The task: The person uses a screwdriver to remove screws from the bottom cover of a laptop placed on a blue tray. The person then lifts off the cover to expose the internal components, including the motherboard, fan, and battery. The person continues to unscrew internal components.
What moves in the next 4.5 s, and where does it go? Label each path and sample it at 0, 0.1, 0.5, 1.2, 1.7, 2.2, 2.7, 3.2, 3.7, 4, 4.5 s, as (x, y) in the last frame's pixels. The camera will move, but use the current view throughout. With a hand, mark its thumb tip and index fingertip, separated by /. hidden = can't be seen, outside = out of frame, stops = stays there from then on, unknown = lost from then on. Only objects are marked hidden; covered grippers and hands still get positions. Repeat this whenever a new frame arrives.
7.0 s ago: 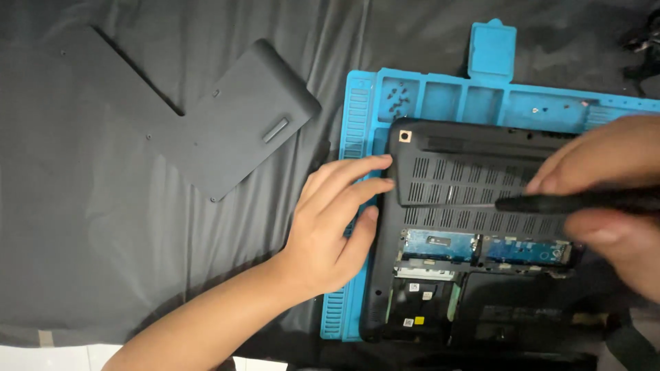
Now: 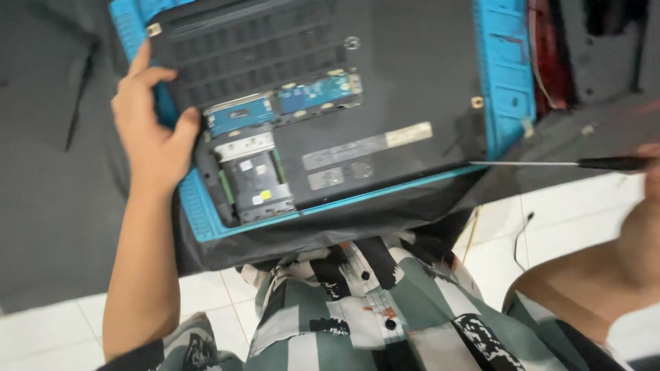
black screwdriver with blue cap: hidden hidden (599, 178) (574, 179) (587, 184) (638, 200) (584, 172) (591, 162) (599, 170) (587, 171) (598, 176)
left hand: (194, 116)/(172, 86) (189, 114)/(170, 83) (188, 105)/(166, 76) (190, 103)/(163, 73) (256, 187)/(225, 152) (544, 194)/(556, 178) (553, 182)/(558, 160) (560, 188)/(569, 159) (566, 192)/(587, 169) (567, 186)/(574, 161) (573, 192)/(604, 161)

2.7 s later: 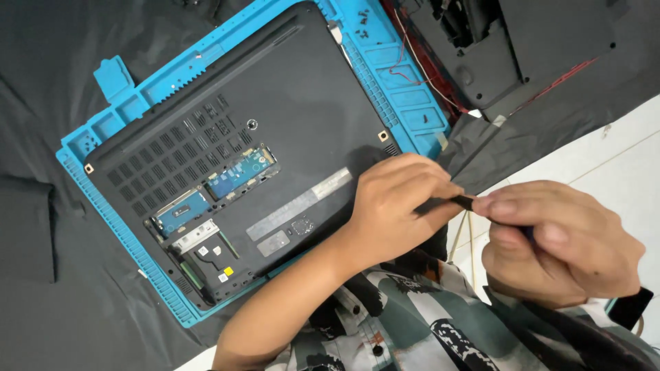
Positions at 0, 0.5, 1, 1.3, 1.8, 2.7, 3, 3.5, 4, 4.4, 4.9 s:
black screwdriver with blue cap: (469, 203) (459, 203) (475, 203) (472, 201) (482, 203) (477, 199) (473, 211) (477, 203) (566, 180) (596, 171) (466, 183)
left hand: (464, 206)/(457, 189) (465, 216)/(460, 191) (465, 222)/(474, 198) (465, 215)/(463, 192) (470, 221)/(483, 189) (463, 215)/(468, 195) (459, 217)/(456, 189) (466, 215)/(455, 188) (430, 192)/(440, 156) (434, 184)/(428, 175) (429, 189)/(414, 197)
right hand: (485, 224)/(527, 205) (491, 216)/(555, 180) (497, 218)/(540, 177) (496, 224)/(544, 176) (495, 209)/(536, 177) (480, 206)/(519, 155) (461, 213)/(500, 170) (464, 201)/(511, 166) (637, 207)/(612, 183) outside/(624, 178) (439, 190)/(447, 174)

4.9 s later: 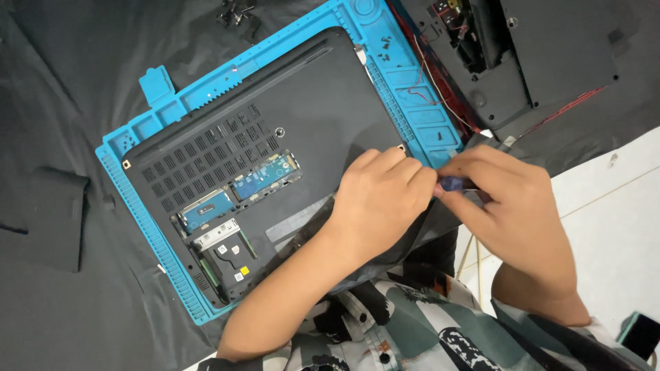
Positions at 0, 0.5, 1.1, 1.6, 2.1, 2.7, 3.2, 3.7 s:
black screwdriver with blue cap: (464, 183) (460, 165) (461, 17) (395, 20) (368, 15) hidden hidden hidden
left hand: (430, 188)/(416, 193) (419, 178)/(410, 177) (432, 186)/(425, 165) (427, 177)/(421, 163) (428, 172)/(419, 156) (433, 165)/(423, 149) (440, 178)/(435, 152) (249, 183)/(239, 160)
right hand: (439, 189)/(447, 174) (446, 171)/(445, 159) (404, 42)/(408, 38) (330, 44)/(339, 18) (315, 49)/(311, 19) unknown

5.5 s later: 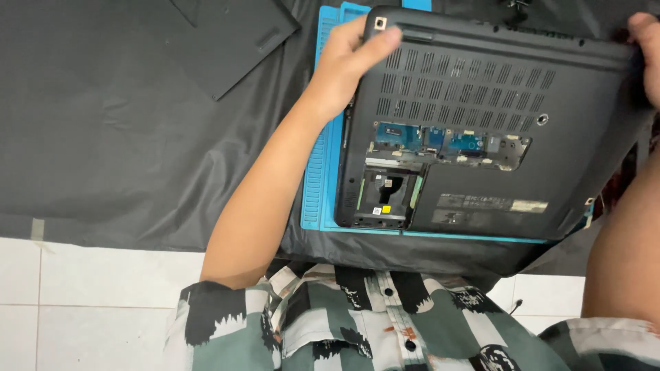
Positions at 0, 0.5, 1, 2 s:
black laptop bottom cover with vents: (483, 139) (494, 151) (477, 173) (105, 128)
left hand: (394, 43)/(404, 35) (402, 53)/(415, 49) (335, 89)/(350, 62) (22, 278)/(25, 234)

